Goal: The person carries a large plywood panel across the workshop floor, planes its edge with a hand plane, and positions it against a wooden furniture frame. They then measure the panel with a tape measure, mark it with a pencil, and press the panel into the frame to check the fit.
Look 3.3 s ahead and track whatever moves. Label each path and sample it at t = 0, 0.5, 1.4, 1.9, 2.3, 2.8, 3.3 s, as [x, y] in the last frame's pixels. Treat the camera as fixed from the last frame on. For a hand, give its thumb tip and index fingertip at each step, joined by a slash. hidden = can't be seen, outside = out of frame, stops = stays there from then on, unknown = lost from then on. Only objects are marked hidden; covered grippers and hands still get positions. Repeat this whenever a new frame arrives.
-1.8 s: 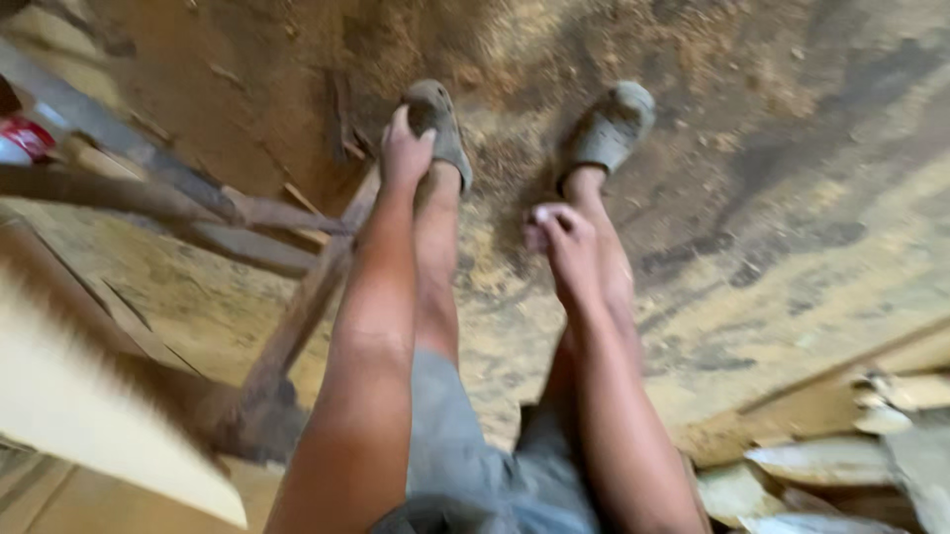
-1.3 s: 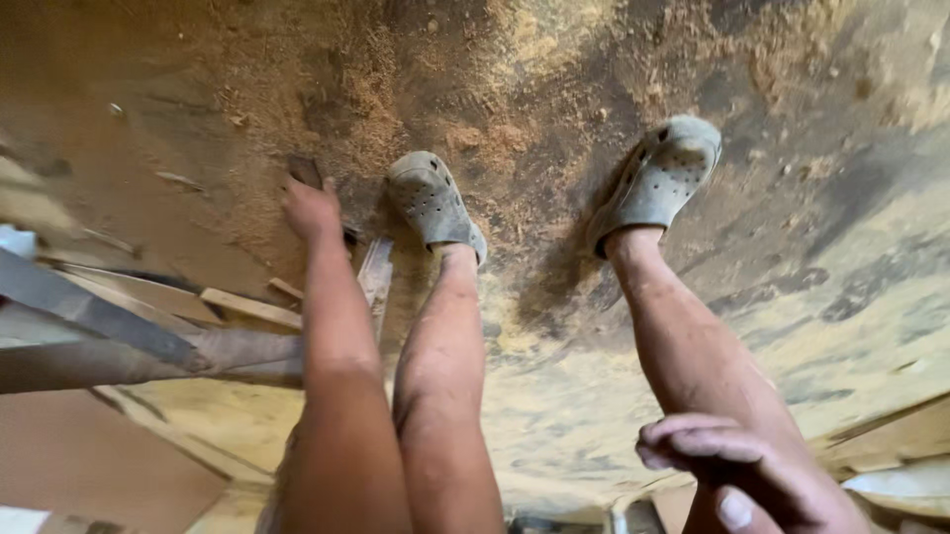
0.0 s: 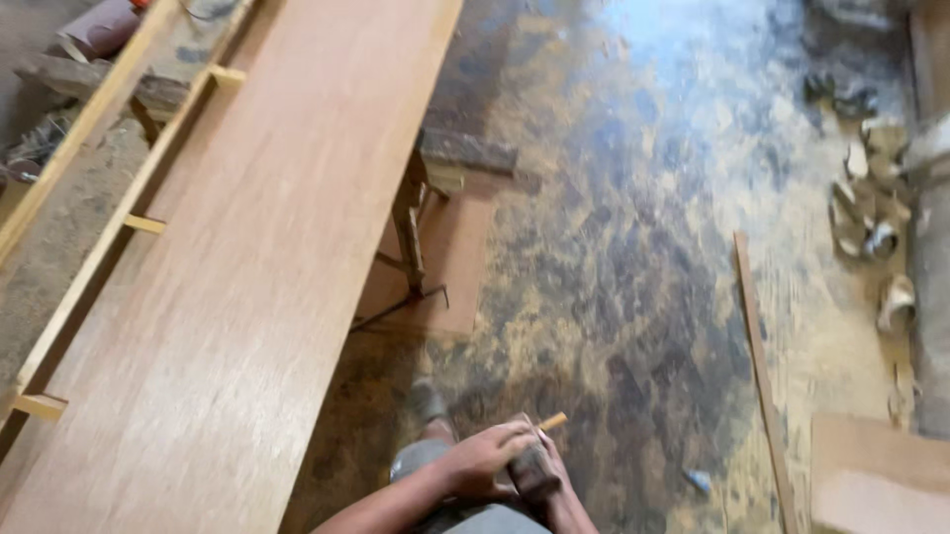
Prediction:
wooden hand plane: [531, 460] [564, 312] [476, 40] outside outside outside hidden
left hand: [512, 480]/[527, 433] [399, 237]/[370, 212] [421, 67]/[405, 52] [420, 86]/[404, 76] stops
right hand: [542, 428]/[522, 429] [579, 291]/[554, 299] [481, 41]/[509, 61] unknown

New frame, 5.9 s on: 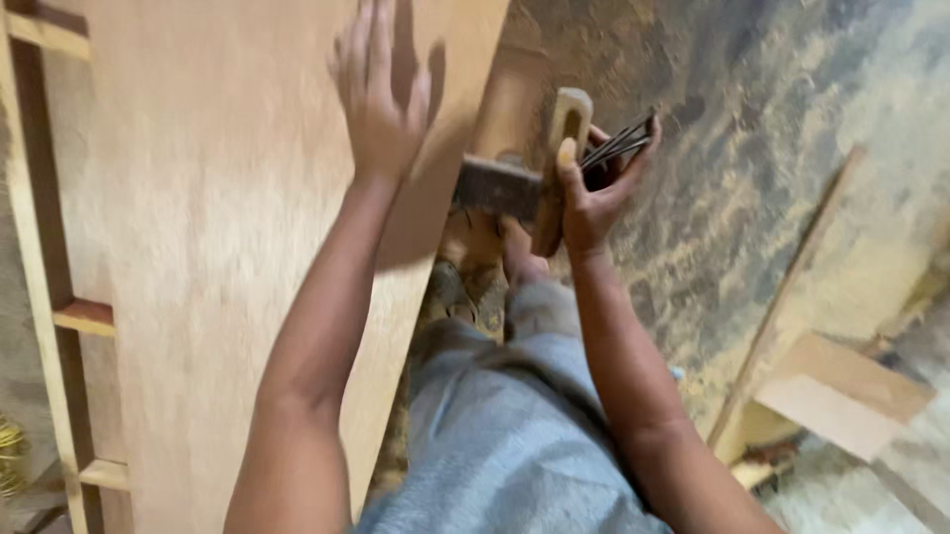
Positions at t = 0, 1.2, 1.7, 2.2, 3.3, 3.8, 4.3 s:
wooden hand plane: [564, 166] [461, 287] [435, 352] [431, 351] [493, 286] [424, 407] [456, 350]
left hand: [439, 97]/[386, 22] [313, 301]/[274, 276] [316, 305]/[277, 281] [312, 309]/[283, 280] [353, 369]/[332, 342] stops
right hand: [560, 155]/[654, 118] [466, 252]/[547, 241] [435, 327]/[505, 301] [427, 343]/[497, 314] [479, 261]/[564, 254] [425, 393]/[483, 348] [450, 348]/[520, 304]

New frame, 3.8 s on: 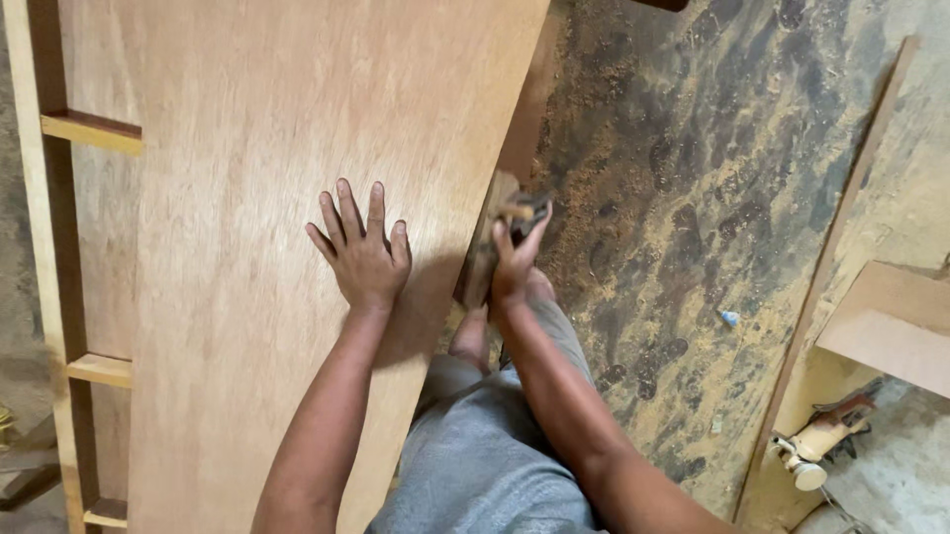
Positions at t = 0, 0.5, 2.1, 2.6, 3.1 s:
wooden hand plane: [491, 237] [530, 152] [440, 374] [438, 382] [437, 389]
right hand: [498, 197]/[557, 167] [533, 114]/[604, 96] [434, 352]/[517, 352] unknown

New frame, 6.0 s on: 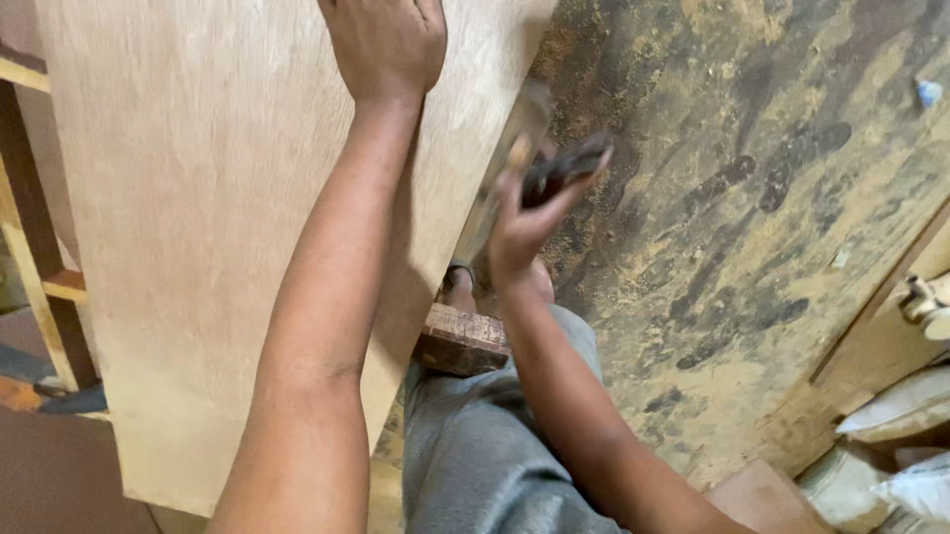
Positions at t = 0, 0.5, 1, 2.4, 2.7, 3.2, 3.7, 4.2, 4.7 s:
wooden hand plane: [508, 171] [517, 157] [515, 160] [580, 322] [564, 352] [561, 337] [535, 324] [598, 114] [557, 240]
large plywood panel: [260, 208] [260, 208] [260, 208] [260, 208] [294, 231] [343, 250] [361, 158] stops
right hand: [513, 162]/[608, 152] [522, 152]/[621, 148] [523, 150]/[609, 140] [595, 348]/[651, 310] [574, 364]/[627, 341] [570, 347]/[633, 311] [538, 313]/[620, 297] [603, 109]/[709, 70] [561, 229]/[658, 204]

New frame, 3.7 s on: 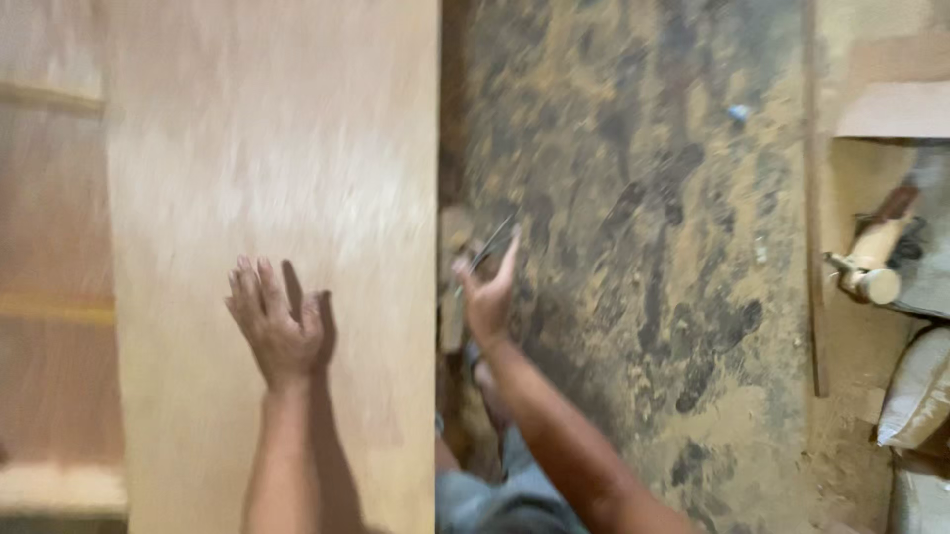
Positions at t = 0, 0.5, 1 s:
wooden hand plane: [457, 274] [451, 83] [452, 188]
left hand: [312, 300]/[260, 272] [327, 244]/[294, 210] [328, 243]/[294, 209]
right hand: [457, 261]/[522, 225] [449, 70]/[515, 41] [451, 172]/[520, 138]

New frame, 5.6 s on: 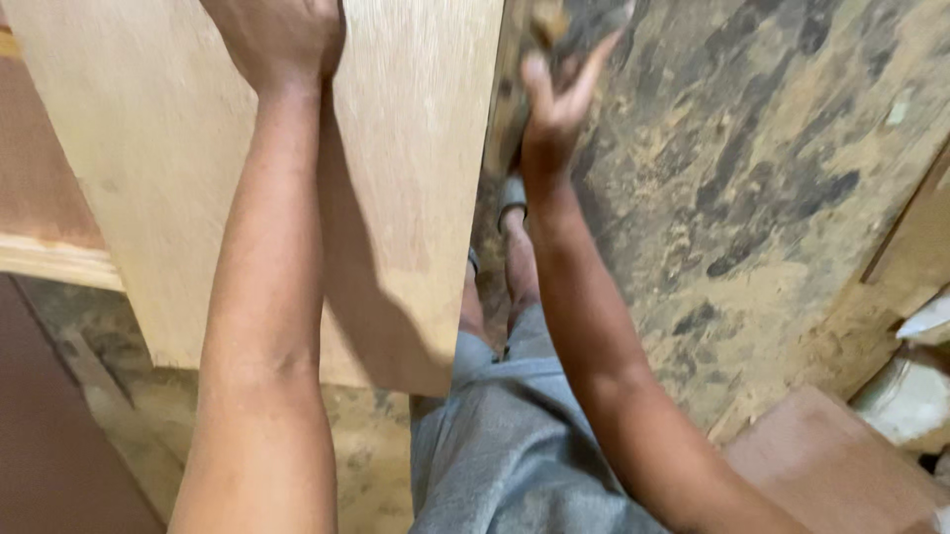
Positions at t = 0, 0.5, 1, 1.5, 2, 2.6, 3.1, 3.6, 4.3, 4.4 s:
wooden hand plane: [531, 67] [497, 241] [597, 295] [522, 135] [284, 234] [195, 257] [223, 146] [222, 82] stops
small plywood offcut: hidden hidden hidden [131, 168] [131, 168] [131, 168] [131, 168] [153, 180] [93, 150] [93, 150]
right hand: [534, 74]/[612, 29] [493, 261]/[559, 217] [596, 329]/[642, 286] [502, 197]/[513, 117] [222, 327]/[196, 238] [127, 322]/[90, 278] [169, 191]/[167, 155] [194, 139]/[194, 104] [157, 269]/[179, 259] [179, 296]/[213, 296]

